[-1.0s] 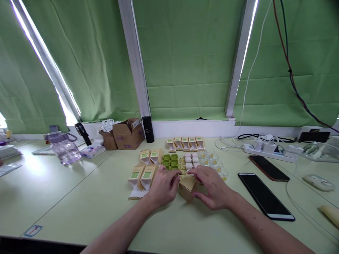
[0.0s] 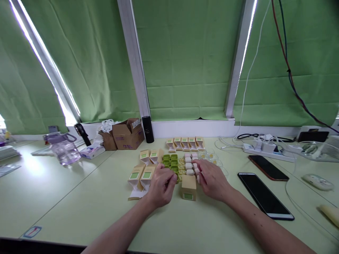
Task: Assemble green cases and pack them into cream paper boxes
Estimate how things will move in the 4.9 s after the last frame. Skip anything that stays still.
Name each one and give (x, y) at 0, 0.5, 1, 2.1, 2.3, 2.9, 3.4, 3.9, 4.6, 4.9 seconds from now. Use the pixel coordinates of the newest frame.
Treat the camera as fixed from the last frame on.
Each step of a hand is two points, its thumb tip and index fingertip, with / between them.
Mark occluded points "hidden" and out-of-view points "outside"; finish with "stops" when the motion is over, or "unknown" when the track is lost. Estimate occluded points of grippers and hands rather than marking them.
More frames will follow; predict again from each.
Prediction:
cream paper box: (189, 188) (190, 188) (186, 176) (162, 143) hidden hidden hidden (164, 141) stops
left hand: (175, 176)/(172, 187) (189, 194)/(193, 172) (183, 181)/(191, 164) (165, 143)/(164, 139) (166, 143)/(164, 139) (167, 147)/(165, 143) unknown
right hand: (201, 173)/(192, 164) (204, 169)/(198, 159) (204, 168)/(198, 158) (195, 176)/(191, 172) (194, 177)/(190, 173) (190, 186)/(184, 181) (189, 188)/(183, 182) (189, 189)/(183, 185) (192, 181)/(189, 183) (196, 175)/(192, 176)

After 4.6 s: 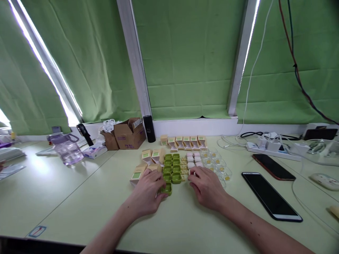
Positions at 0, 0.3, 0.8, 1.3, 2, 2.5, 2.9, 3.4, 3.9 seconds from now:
green plastic case shell: (166, 189) (168, 189) (183, 162) (189, 169) (191, 169) (191, 169) (191, 169) (184, 170) (179, 164)
left hand: (166, 196)/(164, 193) (163, 195)/(164, 197) (179, 168)/(182, 169) (184, 176)/(186, 164) (183, 173)/(185, 165) (183, 170)/(186, 168) (183, 174)/(184, 168) (181, 176)/(187, 164) (181, 171)/(177, 158)
right hand: (194, 181)/(191, 183) (198, 175)/(194, 176) (196, 175)/(191, 163) (195, 176)/(194, 163) (196, 173)/(193, 163) (194, 176)/(192, 164) (195, 174)/(192, 166) (194, 175)/(190, 166) (193, 188)/(184, 187)

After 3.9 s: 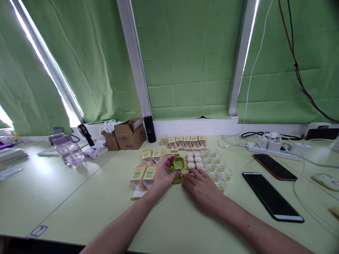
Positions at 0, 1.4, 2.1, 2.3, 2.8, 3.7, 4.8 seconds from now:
green plastic case shell: (179, 164) (185, 169) (186, 170) (187, 171) (187, 173) (188, 175) (187, 171)
small yellow plastic clip: hidden (198, 166) (194, 170) (193, 171) (192, 172) hidden (182, 172)
left hand: (181, 171)/(177, 158) (186, 177)/(184, 164) (186, 178)/(185, 164) (187, 178)/(186, 164) (187, 180)/(189, 167) (188, 181)/(191, 169) (187, 179)/(188, 164)
right hand: (192, 188)/(184, 187) (200, 162)/(200, 170) (194, 171)/(196, 169) (196, 172)/(193, 170) (196, 174)/(190, 172) (194, 174)/(192, 176) (196, 178)/(190, 164)

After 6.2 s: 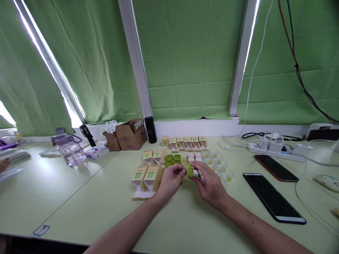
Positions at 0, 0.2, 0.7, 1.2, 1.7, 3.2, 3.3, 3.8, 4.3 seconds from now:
left hand: (189, 169)/(186, 174) (190, 169)/(186, 173) (189, 169)/(186, 173) (188, 168)/(185, 173) (186, 169)/(184, 172) (186, 176)/(189, 164) stops
right hand: (196, 177)/(191, 165) (196, 177)/(191, 165) (196, 177)/(191, 165) (196, 176)/(192, 164) (196, 175)/(192, 163) (195, 176)/(189, 169) (195, 176)/(189, 169) stops

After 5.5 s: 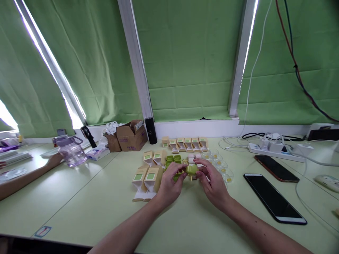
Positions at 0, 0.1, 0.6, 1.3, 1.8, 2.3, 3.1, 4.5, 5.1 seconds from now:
green plastic case shell: (192, 169) (192, 169) (191, 169) (190, 171) (180, 165) (179, 164) (181, 165) (183, 167) (185, 169)
small yellow plastic clip: (191, 177) (191, 176) (191, 171) (186, 173) hidden hidden hidden hidden (180, 172)
white rounded case insert: hidden hidden hidden hidden (202, 172) (202, 178) (197, 169) (196, 170) (194, 169)
left hand: (185, 173)/(188, 168) (185, 172)/(187, 168) (185, 170)/(187, 169) (187, 178)/(192, 164) (184, 174)/(176, 160) (184, 172)/(174, 160) (185, 173)/(177, 161) (184, 174)/(181, 161) (185, 176)/(184, 161)
right hand: (199, 171)/(195, 163) (199, 172)/(194, 163) (195, 175)/(192, 163) (192, 178)/(191, 163) (203, 174)/(197, 170) (208, 183)/(205, 176) (199, 168)/(196, 165) (195, 173)/(195, 163) (195, 172)/(195, 166)

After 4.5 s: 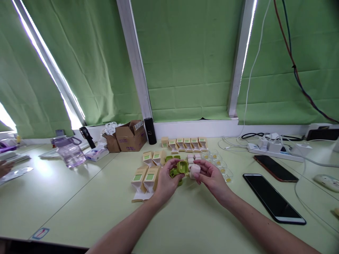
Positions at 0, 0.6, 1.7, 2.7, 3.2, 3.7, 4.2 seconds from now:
green plastic case shell: (182, 167) (185, 169) (186, 173) (187, 168) stops
white rounded case insert: (195, 170) (193, 169) (192, 171) (192, 171) (191, 173) (189, 174) (188, 173)
left hand: (183, 175)/(180, 162) (184, 177)/(183, 162) (189, 181)/(185, 168) (187, 177)/(188, 160) (187, 172)/(189, 161) stops
right hand: (194, 174)/(194, 164) (194, 173)/(194, 167) (192, 172)/(191, 170) (189, 178)/(192, 170) (192, 178)/(187, 168) (193, 178)/(186, 168) (192, 177)/(185, 166)

